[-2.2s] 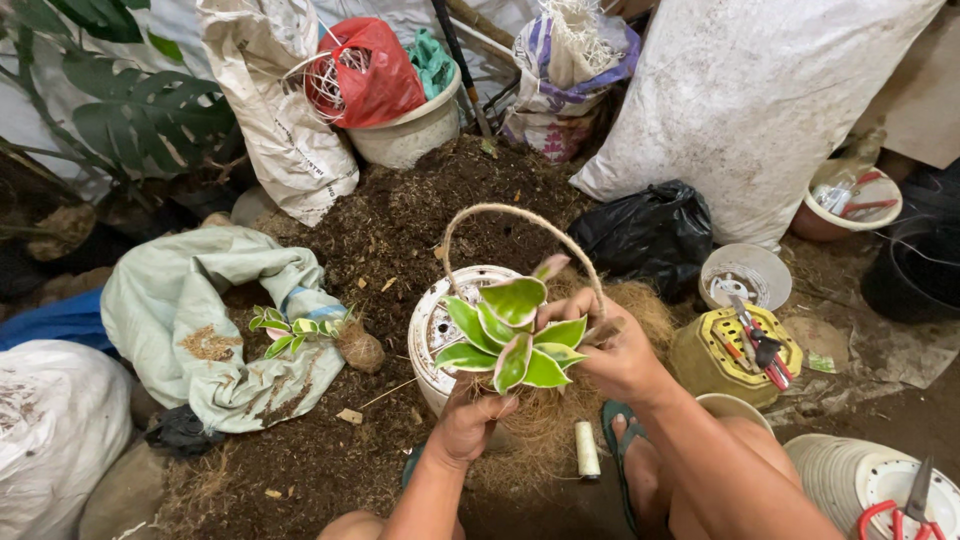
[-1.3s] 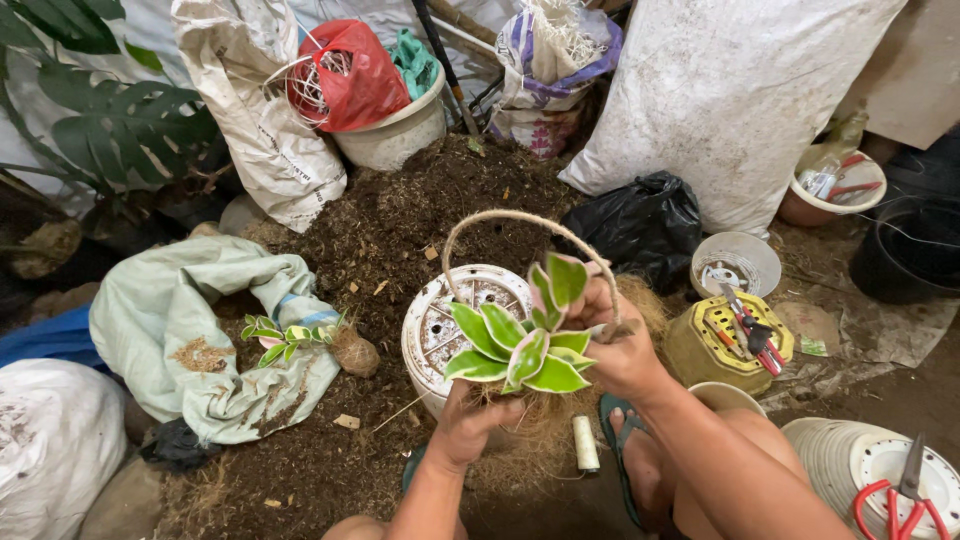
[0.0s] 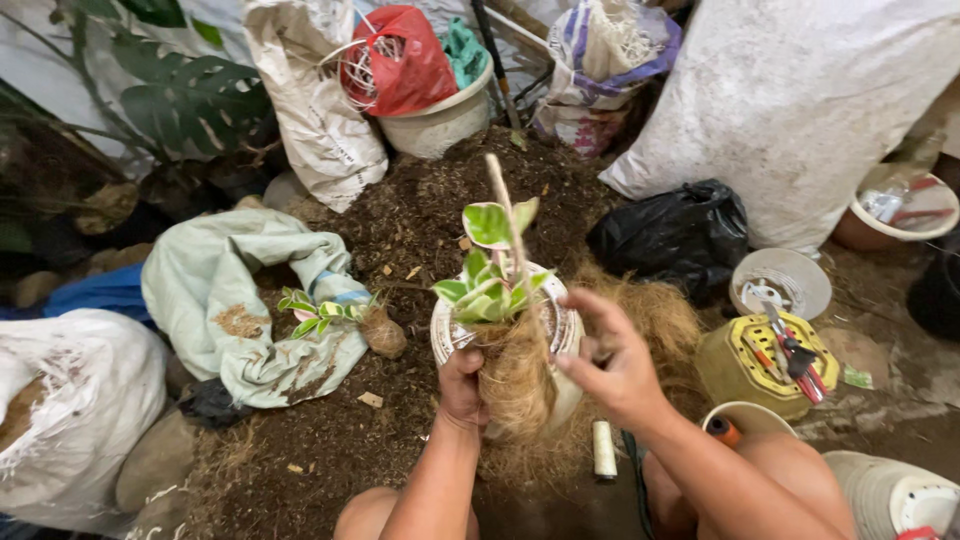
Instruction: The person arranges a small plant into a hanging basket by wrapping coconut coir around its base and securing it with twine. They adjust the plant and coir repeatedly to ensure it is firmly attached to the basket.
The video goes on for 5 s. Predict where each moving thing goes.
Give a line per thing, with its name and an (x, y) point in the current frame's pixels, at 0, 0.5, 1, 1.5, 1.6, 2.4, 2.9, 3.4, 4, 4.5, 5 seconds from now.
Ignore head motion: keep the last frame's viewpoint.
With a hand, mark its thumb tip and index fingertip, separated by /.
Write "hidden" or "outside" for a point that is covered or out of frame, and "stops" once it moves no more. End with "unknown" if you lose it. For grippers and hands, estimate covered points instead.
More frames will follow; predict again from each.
variegated plant with coir-wrapped base and twine hoop: (507, 318) (535, 293) (531, 300) (531, 306) (531, 305) (537, 302) (540, 296) (529, 303) (533, 306) (530, 311) (523, 308)
left hand: (482, 353)/(512, 309) (491, 333)/(489, 323) (491, 330)/(489, 314) (486, 337)/(485, 320) (480, 354)/(483, 332) (410, 313)/(490, 307) (428, 358)/(511, 336) (489, 361)/(499, 321) (488, 377)/(503, 297) (497, 388)/(512, 295) (520, 366)/(464, 274)
right hand: (557, 365)/(568, 295) (526, 377)/(544, 300) (521, 372)/(558, 286) (519, 375)/(558, 297) (518, 375)/(555, 298) (527, 369)/(560, 297) (529, 367)/(552, 309) (527, 373)/(543, 312) (522, 373)/(537, 310) (519, 371)/(532, 318) (525, 371)/(547, 301)

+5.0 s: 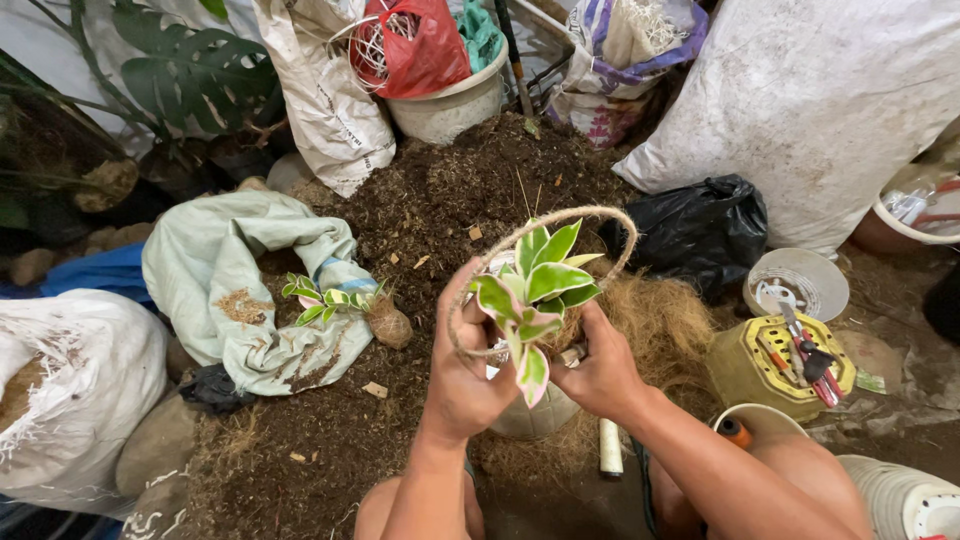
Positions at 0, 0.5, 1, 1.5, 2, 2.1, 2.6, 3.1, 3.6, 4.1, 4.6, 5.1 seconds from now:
left hand: (535, 359)/(477, 261) (510, 320)/(461, 290) (506, 315)/(473, 297) (507, 298)/(479, 278) (485, 304)/(472, 286) (482, 301)/(469, 286) (479, 304)/(464, 274) (479, 294)/(448, 275) (487, 300)/(446, 275) (497, 301)/(460, 290) (493, 306)/(462, 292) (489, 308)/(448, 296)

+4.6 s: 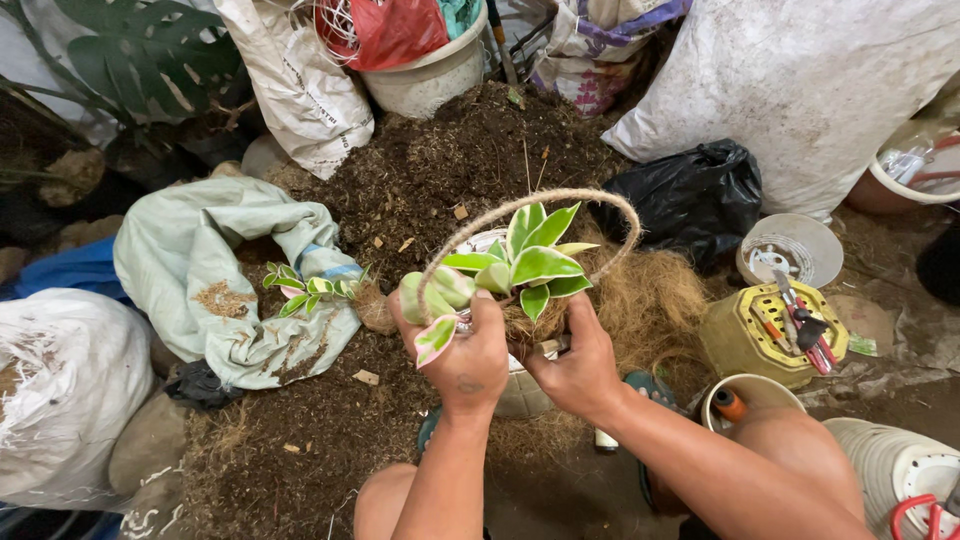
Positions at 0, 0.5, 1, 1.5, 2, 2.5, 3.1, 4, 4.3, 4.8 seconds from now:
variegated plant with coir-wrapped base and twine hoop: (530, 280) (528, 284) (537, 277) (538, 269) (544, 271) (575, 249) (552, 306) (555, 311) (557, 307) (553, 303)
left hand: (478, 294)/(443, 280) (474, 295)/(428, 285) (500, 299)/(440, 267) (485, 293)/(464, 269) (472, 279)/(434, 264) (493, 329)/(450, 280) (589, 375)/(578, 302) (580, 367)/(559, 302) (582, 364)/(548, 310) (579, 362)/(568, 309)
right hand: (529, 344)/(555, 274) (523, 346)/(555, 274) (524, 345)/(555, 280) (521, 337)/(555, 282) (523, 340)/(557, 284) (565, 330)/(582, 254) (606, 309)/(583, 270) (606, 316)/(589, 275) (604, 312)/(592, 282) (620, 301)/(618, 241)

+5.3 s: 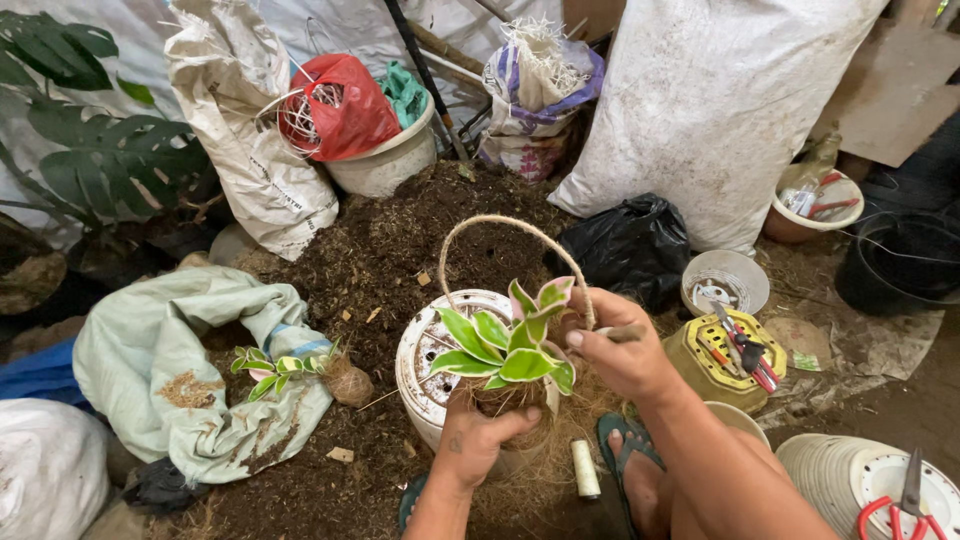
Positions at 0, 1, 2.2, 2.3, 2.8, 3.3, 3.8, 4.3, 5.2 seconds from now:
variegated plant with coir-wrapped base and twine hoop: (510, 357) (510, 357) (510, 362) (513, 365) (510, 356) (513, 355) (490, 356) (482, 338) (485, 336)
left hand: (536, 415)/(523, 380) (532, 413)/(504, 362) (538, 410)/(517, 360) (541, 412)/(516, 365) (550, 408)/(535, 393) (542, 407)/(537, 387) (474, 372)/(483, 351) (501, 372)/(452, 335) (431, 344)/(448, 325)
right hand: (575, 339)/(553, 298) (572, 353)/(564, 319) (589, 347)/(572, 310) (597, 342)/(572, 304) (586, 326)/(569, 305) (581, 337)/(563, 308) (550, 324)/(542, 316) (493, 403)/(488, 346) (523, 322)/(498, 347)

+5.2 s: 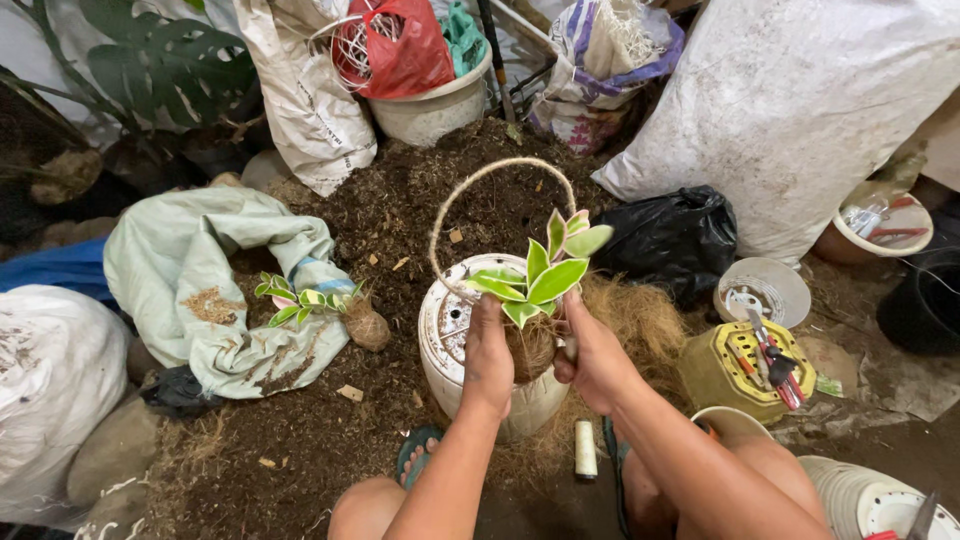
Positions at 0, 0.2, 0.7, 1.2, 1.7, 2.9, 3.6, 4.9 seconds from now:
left hand: (482, 298)/(495, 282) (483, 299)/(502, 280) (501, 301)/(498, 288) (509, 312)/(505, 292) (527, 319)/(500, 293) (522, 314)/(503, 285) (512, 322)/(477, 282) (563, 332)/(499, 275)
right hand: (576, 292)/(543, 313) (575, 290)/(546, 312) (576, 294)/(551, 303) (559, 312)/(555, 322) (552, 320)/(544, 316) (552, 323)/(554, 317) (560, 298)/(547, 311) (583, 302)/(550, 293)

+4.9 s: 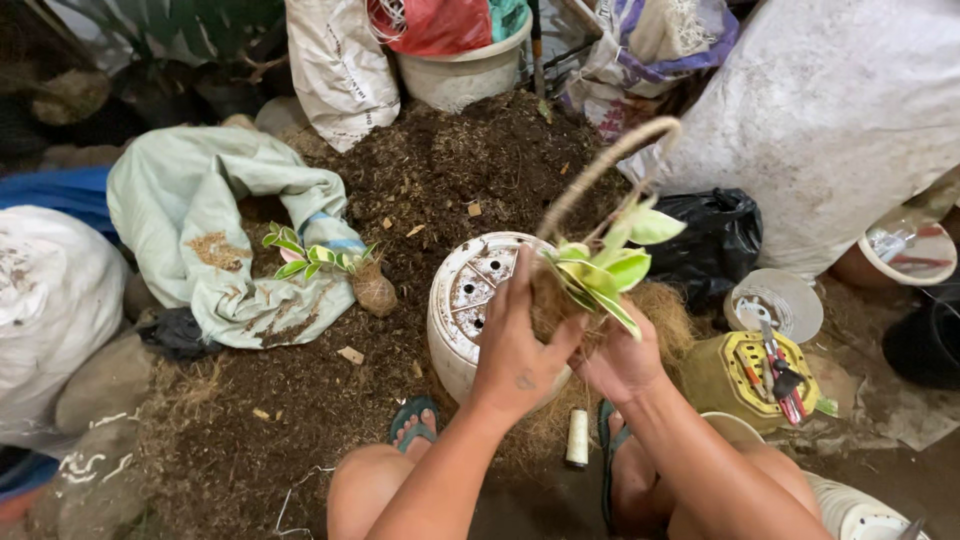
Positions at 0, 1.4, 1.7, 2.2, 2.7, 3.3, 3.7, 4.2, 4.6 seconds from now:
variegated plant with coir-wrapped base and twine hoop: (578, 282) (541, 283) (546, 289) (539, 288) (555, 291) (543, 287) (548, 291) (521, 278) (522, 274)
left hand: (587, 321)/(525, 253) (548, 318)/(516, 277) (555, 327)/(526, 276) (553, 321)/(522, 271) (568, 319)/(528, 272) (531, 319)/(553, 292) (537, 317)/(549, 286) (536, 305)/(516, 271) (545, 301)/(468, 267)
right hand: (607, 292)/(573, 279) (562, 316)/(556, 293) (555, 317)/(554, 298) (573, 295)/(571, 307) (584, 308)/(582, 291) (571, 315)/(575, 279) (574, 323)/(583, 308) (572, 336)/(559, 300) (548, 363)/(546, 285)

